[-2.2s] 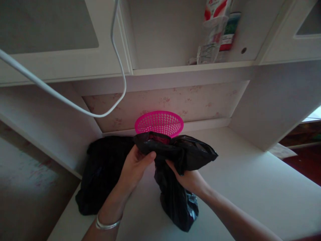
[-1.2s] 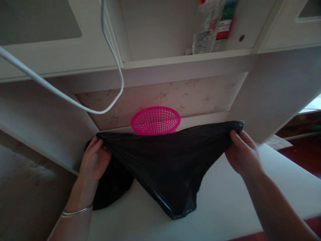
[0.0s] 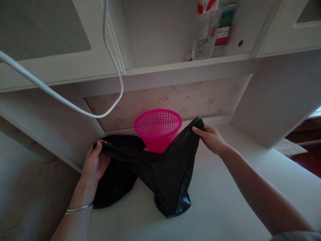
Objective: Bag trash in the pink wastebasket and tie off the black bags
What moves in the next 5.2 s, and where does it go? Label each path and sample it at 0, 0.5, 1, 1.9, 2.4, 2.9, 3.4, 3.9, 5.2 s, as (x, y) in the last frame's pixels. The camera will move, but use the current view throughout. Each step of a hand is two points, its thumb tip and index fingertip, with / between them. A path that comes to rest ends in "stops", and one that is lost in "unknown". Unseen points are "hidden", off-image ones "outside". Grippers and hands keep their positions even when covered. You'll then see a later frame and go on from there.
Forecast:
filled black trash bag: (168, 175) (170, 167) (167, 168) (176, 170) (177, 179) (170, 187) (171, 191) (172, 194) (172, 192)
left hand: (101, 139)/(101, 141) (100, 138)/(104, 139) (118, 141)/(119, 141) (143, 151)/(143, 150) (146, 145)/(149, 151) (158, 155)/(156, 157) (165, 156)/(159, 160) (170, 171)/(168, 175) (170, 178)/(170, 172)
right hand: (194, 128)/(193, 128) (214, 125)/(212, 127) (195, 132)/(194, 132) (191, 141)/(185, 138) (191, 149)/(187, 158) (174, 157)/(168, 165) (169, 162)/(172, 161) (167, 165)/(160, 163) (180, 139)/(179, 146)

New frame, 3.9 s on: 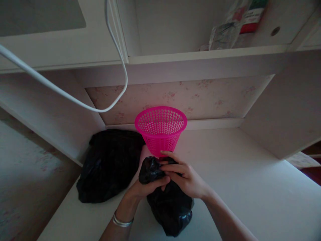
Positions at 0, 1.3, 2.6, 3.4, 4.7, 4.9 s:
filled black trash bag: (170, 204) (170, 201) (170, 202) (175, 205) (177, 204) (177, 203)
left hand: (169, 177)/(166, 180) (169, 184)/(169, 177) (167, 175)/(170, 168) (169, 183)/(178, 177) (167, 187)/(181, 187) (168, 188)/(181, 190)
right hand: (167, 170)/(159, 166) (184, 143)/(182, 150) (173, 178)/(173, 169) (175, 177)/(165, 164) (179, 161)/(182, 163) (183, 152)/(190, 155)

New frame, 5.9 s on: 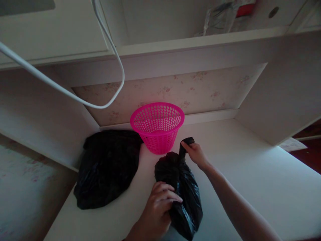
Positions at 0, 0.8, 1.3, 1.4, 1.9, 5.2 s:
filled black trash bag: (182, 193) (181, 200) (198, 187) (205, 179) (221, 152) (229, 164)
pink mesh wastebasket: (157, 127) (157, 127) (157, 127) (157, 127) (157, 127) (165, 154)
left hand: (173, 206)/(183, 210) (177, 169)/(186, 165) (176, 180)/(171, 162) (170, 177)/(168, 168) (168, 188)/(166, 184) unknown
right hand: (181, 141)/(185, 152) (175, 184)/(171, 168) (199, 177)/(188, 166) (207, 172)/(198, 160) (222, 138)/(219, 138) (172, 160)/(166, 159)

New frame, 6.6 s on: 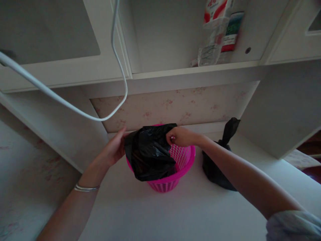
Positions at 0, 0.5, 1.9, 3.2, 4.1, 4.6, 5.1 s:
empty black bin liner: (151, 153) (159, 157) (163, 152) (164, 159) (165, 157) (166, 159) (166, 164)
left hand: (131, 127)/(139, 134) (144, 141)/(144, 133) (120, 144)/(121, 144) (138, 144)/(135, 144) unknown
right hand: (174, 141)/(171, 148) (160, 130)/(158, 123) (203, 139)/(203, 133) (185, 140)/(185, 140) (200, 196)/(189, 185) (200, 207)/(191, 194) (197, 202)/(185, 186)

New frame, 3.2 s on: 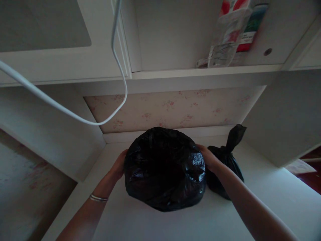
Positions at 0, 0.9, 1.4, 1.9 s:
empty black bin liner: (165, 169) (166, 167) (168, 171) (167, 177)
right hand: (188, 147)/(187, 147) (207, 218)/(193, 203) (207, 233)/(197, 216) (204, 226)/(188, 202)

